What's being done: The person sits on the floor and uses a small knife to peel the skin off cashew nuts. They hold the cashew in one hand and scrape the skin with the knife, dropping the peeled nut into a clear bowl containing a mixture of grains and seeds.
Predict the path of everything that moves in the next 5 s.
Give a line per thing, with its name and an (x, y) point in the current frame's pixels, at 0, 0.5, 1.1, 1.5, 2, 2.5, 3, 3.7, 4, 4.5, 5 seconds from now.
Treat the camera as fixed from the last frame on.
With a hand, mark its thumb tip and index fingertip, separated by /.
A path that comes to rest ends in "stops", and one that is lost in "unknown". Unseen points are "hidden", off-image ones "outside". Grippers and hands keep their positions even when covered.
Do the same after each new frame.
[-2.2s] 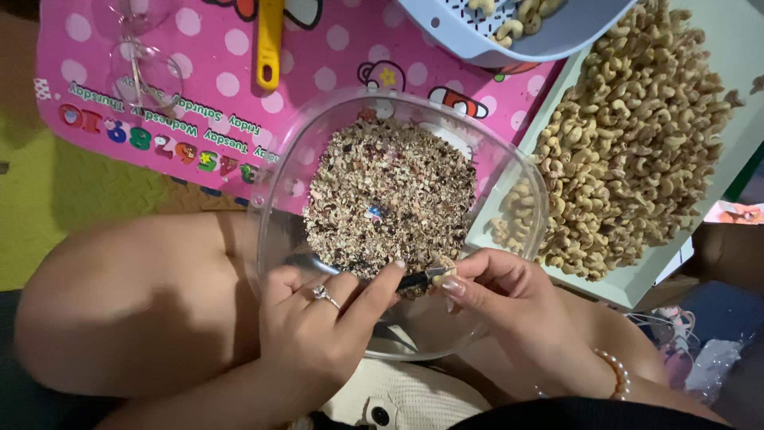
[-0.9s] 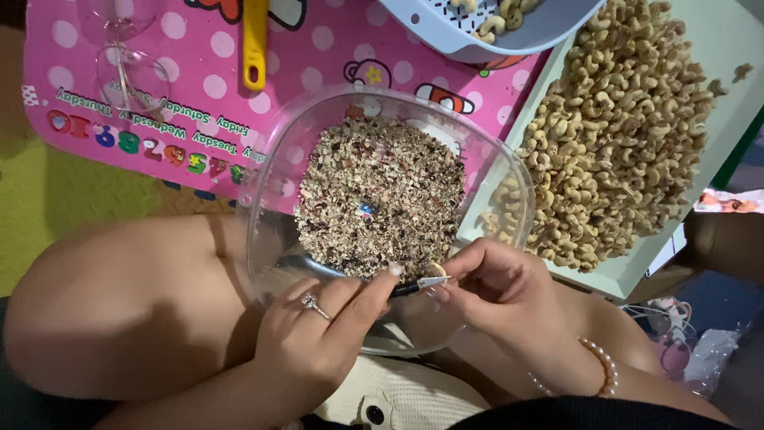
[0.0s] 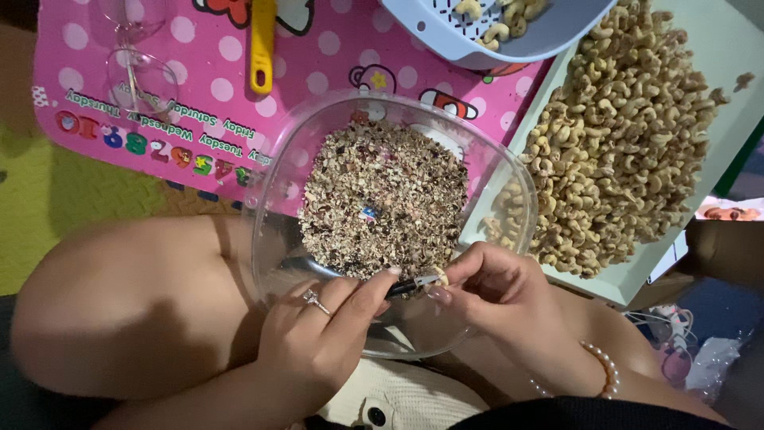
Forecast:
left hand: (379, 297)/(393, 275) (381, 301)/(395, 276) (379, 300)/(392, 275) (383, 298)/(391, 274) (386, 307)/(398, 282) (381, 303)/(398, 285) (380, 309)/(398, 287) (384, 313)/(404, 301) (383, 299)/(392, 281) (383, 303)/(393, 285) (386, 311)/(391, 285)

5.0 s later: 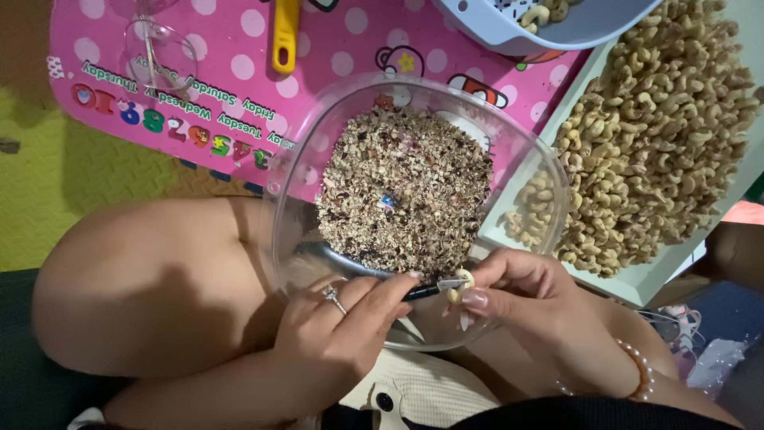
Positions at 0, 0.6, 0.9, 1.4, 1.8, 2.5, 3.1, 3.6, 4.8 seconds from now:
small black-handled knife: (423, 291) (402, 293) (384, 276) (438, 277) (396, 258) (428, 331) (455, 341) (460, 333) (460, 316)
cashew nut: (461, 282) (488, 265) (487, 274) (482, 289) (458, 284) (505, 290) (513, 327) (506, 325) (504, 315)
left hand: (409, 307)/(415, 281) (395, 322)/(407, 279) (370, 305)/(385, 273) (484, 318)/(467, 297) (435, 291)/(445, 298) (421, 357)/(438, 331) (454, 365)/(470, 356) (457, 354)/(444, 359) (453, 338)/(460, 324)
right hand: (468, 300)/(462, 302) (486, 283)/(491, 285) (501, 287)/(480, 260) (511, 286)/(494, 280) (438, 338)/(486, 280) (480, 318)/(516, 291) (480, 353)/(513, 317) (486, 343)/(508, 318) (478, 333)/(507, 299)

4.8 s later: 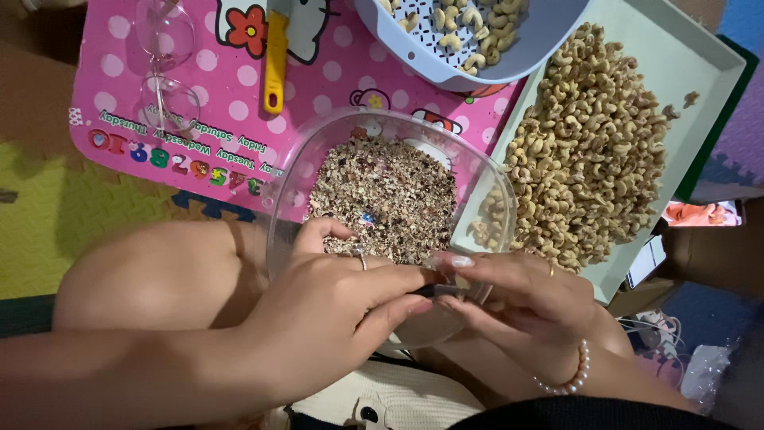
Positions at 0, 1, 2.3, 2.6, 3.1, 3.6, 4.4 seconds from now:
small black-handled knife: (427, 290) (423, 311) (418, 302) (420, 298) (420, 293) (423, 286) (415, 281)
cashew nut: (463, 288) (459, 303) (452, 300) (454, 296) (457, 289) (459, 277) (469, 281)
left hand: (422, 306)/(429, 299) (418, 323)/(399, 340) (411, 316)/(407, 313) (411, 310)/(406, 303) (417, 306)/(408, 293) (407, 297)/(422, 283) (408, 297)/(419, 277)
right hand: (445, 309)/(462, 271) (456, 337)/(459, 293) (452, 337)/(458, 286) (448, 321)/(453, 280) (445, 306)/(457, 269) (443, 302)/(451, 261) (450, 310)/(468, 265)

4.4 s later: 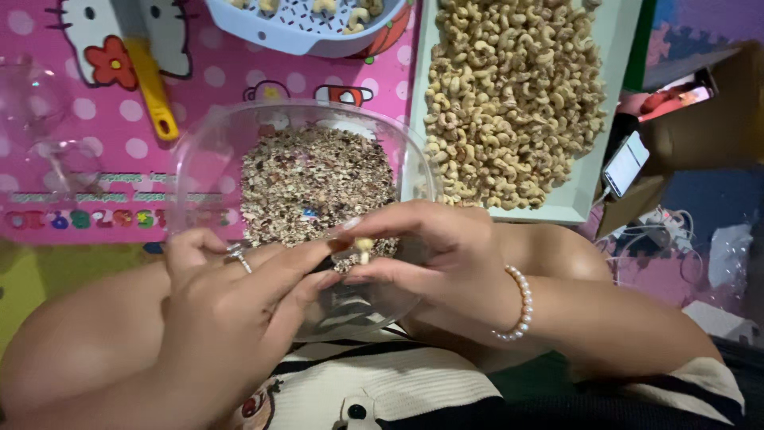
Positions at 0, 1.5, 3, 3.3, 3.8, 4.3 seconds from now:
small black-handled knife: (325, 263) (329, 293) (323, 287) (317, 289) (318, 285) (311, 290)
cashew nut: (363, 248) (400, 270) (376, 273) (371, 271) (372, 263) (369, 254)
left hand: (322, 282)/(327, 258) (328, 304)/(320, 295) (331, 299)/(311, 290) (322, 292)/(302, 284) (317, 288)/(317, 264) (319, 303)/(315, 283)
right hand: (352, 284)/(355, 233) (445, 308)/(398, 271) (378, 305)/(365, 263) (375, 308)/(356, 261) (372, 300)/(360, 244) (372, 291)/(357, 240)

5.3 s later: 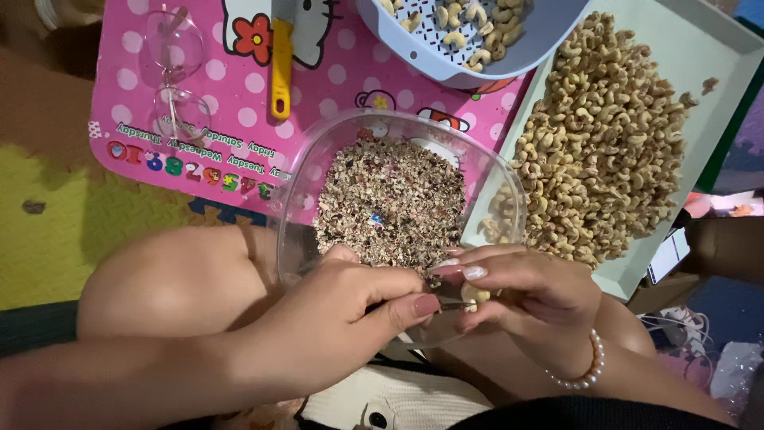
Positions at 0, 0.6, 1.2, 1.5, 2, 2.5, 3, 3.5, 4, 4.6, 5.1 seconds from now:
small black-handled knife: (427, 303) (421, 281) (403, 269) (422, 273) (427, 296) (437, 324) (430, 309) (405, 319) (406, 313) (415, 317) (410, 305)
cashew nut: (475, 295) (467, 271) (438, 281) (455, 283) (476, 273) (477, 296) (468, 283) (443, 302) (455, 320) (454, 319) (450, 312)
left hand: (432, 302)/(398, 338) (425, 288)/(421, 300) (429, 286)/(418, 282) (423, 288)/(425, 263) (425, 313)/(413, 298) (439, 339)/(425, 319) (424, 328)/(409, 320) (398, 327)/(396, 306) (394, 318)/(402, 299) (405, 321)/(412, 311) (391, 312)/(406, 299)
right hand: (462, 327)/(476, 285) (468, 290)/(481, 271) (450, 301)/(440, 284) (461, 301)/(465, 287) (485, 299)/(491, 286) (466, 310)/(438, 292) (478, 317)/(479, 300) (446, 327)/(451, 313) (453, 346)/(456, 324) (451, 343)/(460, 322) (443, 332)/(441, 327)

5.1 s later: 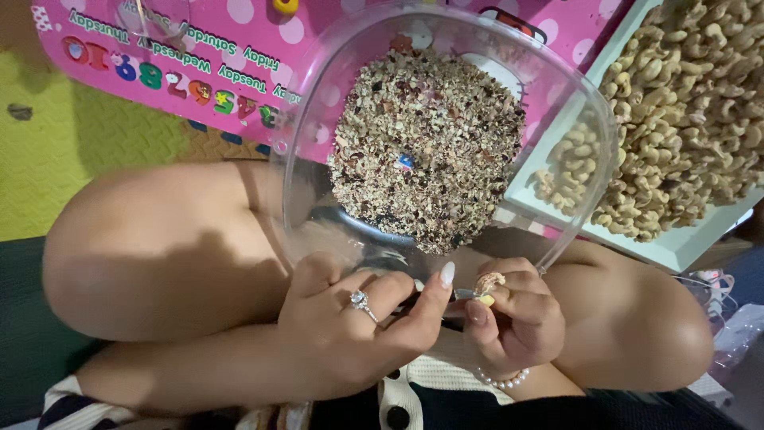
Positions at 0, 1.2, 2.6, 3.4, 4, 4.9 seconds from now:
cashew nut: (488, 288) (482, 293) (485, 292) (480, 287) (475, 284) (472, 288)
right hand: (478, 312)/(474, 303) (480, 317)/(482, 293) (478, 310)/(489, 291) (472, 308)/(472, 283) (466, 306)/(468, 285) (462, 315)/(472, 280)

